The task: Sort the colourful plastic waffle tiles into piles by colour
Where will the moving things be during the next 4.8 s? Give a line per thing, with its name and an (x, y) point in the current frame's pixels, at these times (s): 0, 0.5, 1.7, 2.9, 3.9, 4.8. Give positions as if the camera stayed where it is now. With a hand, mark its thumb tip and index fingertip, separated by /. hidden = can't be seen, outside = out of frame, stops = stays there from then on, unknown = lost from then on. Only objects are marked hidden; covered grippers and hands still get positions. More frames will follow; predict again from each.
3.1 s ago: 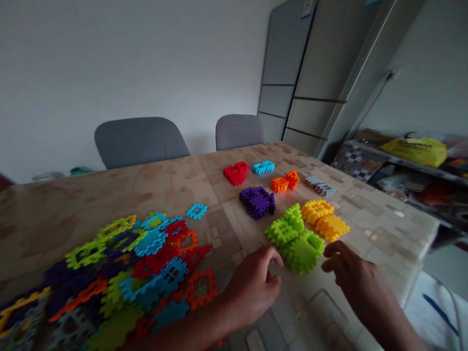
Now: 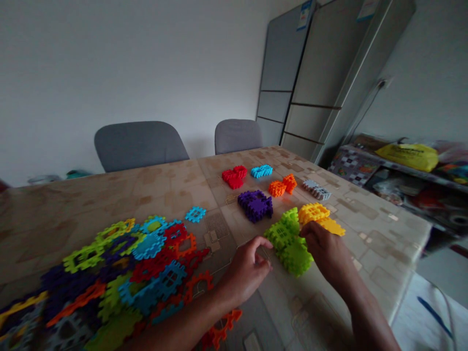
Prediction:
orange square frame tile: (198, 287) (198, 287) (198, 287) (175, 297) (174, 301) (174, 304)
right hand: (308, 233)/(303, 239) (317, 235)/(308, 233) (200, 284)/(188, 260) (187, 278)/(164, 279) (192, 278)/(173, 290) (181, 298)/(168, 291)

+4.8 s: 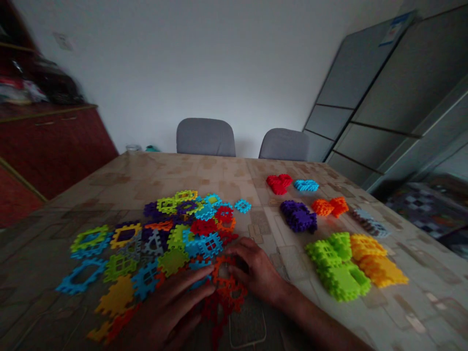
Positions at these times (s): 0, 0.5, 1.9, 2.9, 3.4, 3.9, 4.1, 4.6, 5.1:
orange square frame tile: (223, 270) (226, 269) (230, 257) (228, 282) (233, 295) (238, 307) stops
orange window tile: hidden hidden (134, 334) (216, 344) (208, 345) stops
blue window tile: (147, 279) (147, 279) (147, 279) (147, 279) (143, 285) (140, 286) (143, 279) (144, 283) (144, 283)
left hand: (198, 313)/(214, 288) (196, 318)/(208, 275) outside/(153, 297) outside (166, 276)/(176, 269) (161, 272)/(172, 266) (160, 279)/(163, 270) (161, 280)/(179, 247) (165, 283)/(172, 270)
right hand: (230, 267)/(223, 257) (241, 253)/(232, 253) (233, 274)/(228, 251) (233, 299)/(227, 274) outside/(201, 331) (243, 340)/(231, 294) (249, 339)/(233, 289) (240, 322)/(230, 290) (236, 314)/(222, 280)

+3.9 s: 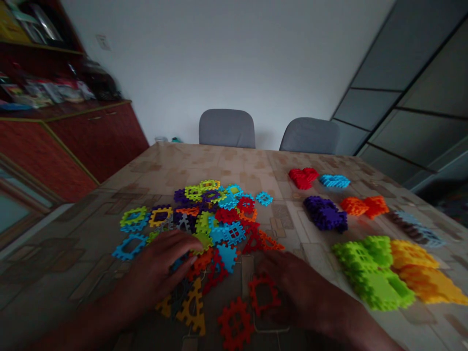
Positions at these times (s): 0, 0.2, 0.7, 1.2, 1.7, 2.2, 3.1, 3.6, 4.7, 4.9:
orange window tile: (203, 261) (203, 261) (202, 258) (198, 260) (199, 255) (235, 331) (236, 330) (228, 319) stops
orange window tile: hidden hidden hidden hidden hidden (197, 267) (197, 267) hidden (184, 254) (185, 252)
left hand: (193, 252)/(202, 248) (192, 257)/(194, 250) (191, 258)/(207, 231) (195, 262)/(202, 251) (197, 260)/(209, 247) outside/(244, 299) (243, 342)/(247, 301) (215, 303)/(221, 270) (181, 262)/(200, 242) (180, 259)/(201, 241)
right hand: (268, 325)/(255, 281) (273, 326)/(257, 276) (265, 308)/(254, 277) (261, 300)/(247, 267) (264, 329)/(247, 269) (274, 333)/(250, 273) (254, 282)/(241, 273) (232, 263)/(225, 242) (234, 270)/(232, 248) (243, 261)/(241, 239)

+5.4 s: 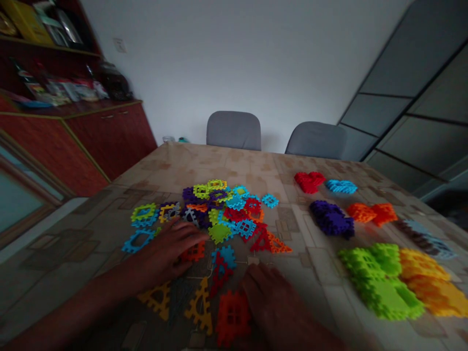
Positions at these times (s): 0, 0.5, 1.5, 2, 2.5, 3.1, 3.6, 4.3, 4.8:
orange square frame tile: (254, 214) (254, 214) (254, 214) (254, 214) (254, 214) (254, 214) (260, 216) (270, 295) (268, 288)
orange window tile: (193, 250) (193, 246) (196, 247) (206, 252) (238, 319) (236, 317) (235, 316) (232, 308) (232, 308)
red square tile: (235, 214) (235, 214) (235, 214) (235, 214) (235, 214) (235, 214) (235, 214) (212, 228) (193, 239)
left hand: (189, 255)/(210, 240) (190, 251)/(208, 230) (191, 254)/(205, 231) (202, 260)/(212, 230) (224, 323)/(250, 287) (232, 315)/(245, 286) (220, 298)/(244, 287) (231, 235)/(238, 219) (191, 235)/(199, 228)
right hand: (240, 345)/(235, 293) (231, 343)/(233, 296) (239, 318)/(243, 296) (251, 264)/(248, 268) (261, 254)/(254, 257) (267, 221)/(256, 219) (263, 222)/(261, 221) (281, 309)/(257, 282) (285, 295)/(260, 277)

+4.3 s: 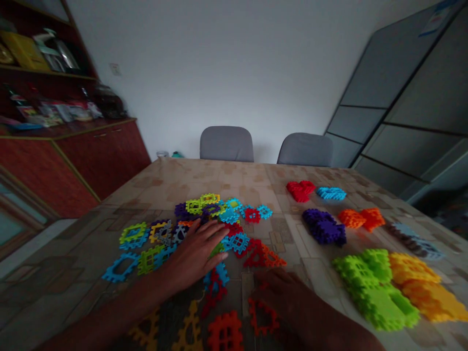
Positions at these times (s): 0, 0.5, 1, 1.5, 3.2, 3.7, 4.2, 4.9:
orange square frame tile: (263, 314) (261, 306) (258, 302) (256, 305) (269, 317) (274, 323) (284, 317) (288, 312)
orange window tile: (225, 333) (225, 333) (225, 333) (225, 333) (235, 333) (235, 324) (235, 315) (245, 307)
red square tile: (204, 245) (184, 259) (179, 272) stops
left hand: (223, 251)/(230, 233) (182, 254)/(190, 246) (212, 239)/(220, 226) (177, 239)/(184, 228) (231, 348)/(248, 304) unknown
right hand: (277, 329)/(251, 301) (280, 313)/(253, 295) (264, 320)/(253, 297) (257, 341)/(258, 313) (269, 339)/(264, 306) (271, 341)/(269, 309) (286, 338)/(278, 309) (292, 343)/(281, 306)

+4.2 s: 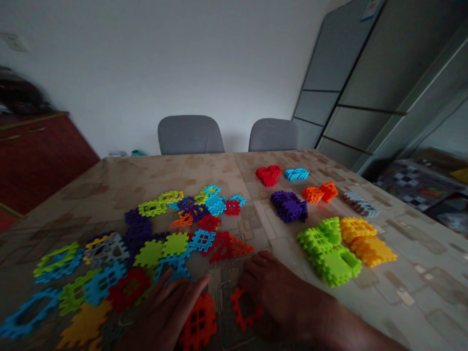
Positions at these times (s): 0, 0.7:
orange window tile: (198, 320) (211, 307)
left hand: (202, 339)/(207, 283) (206, 317)/(220, 275)

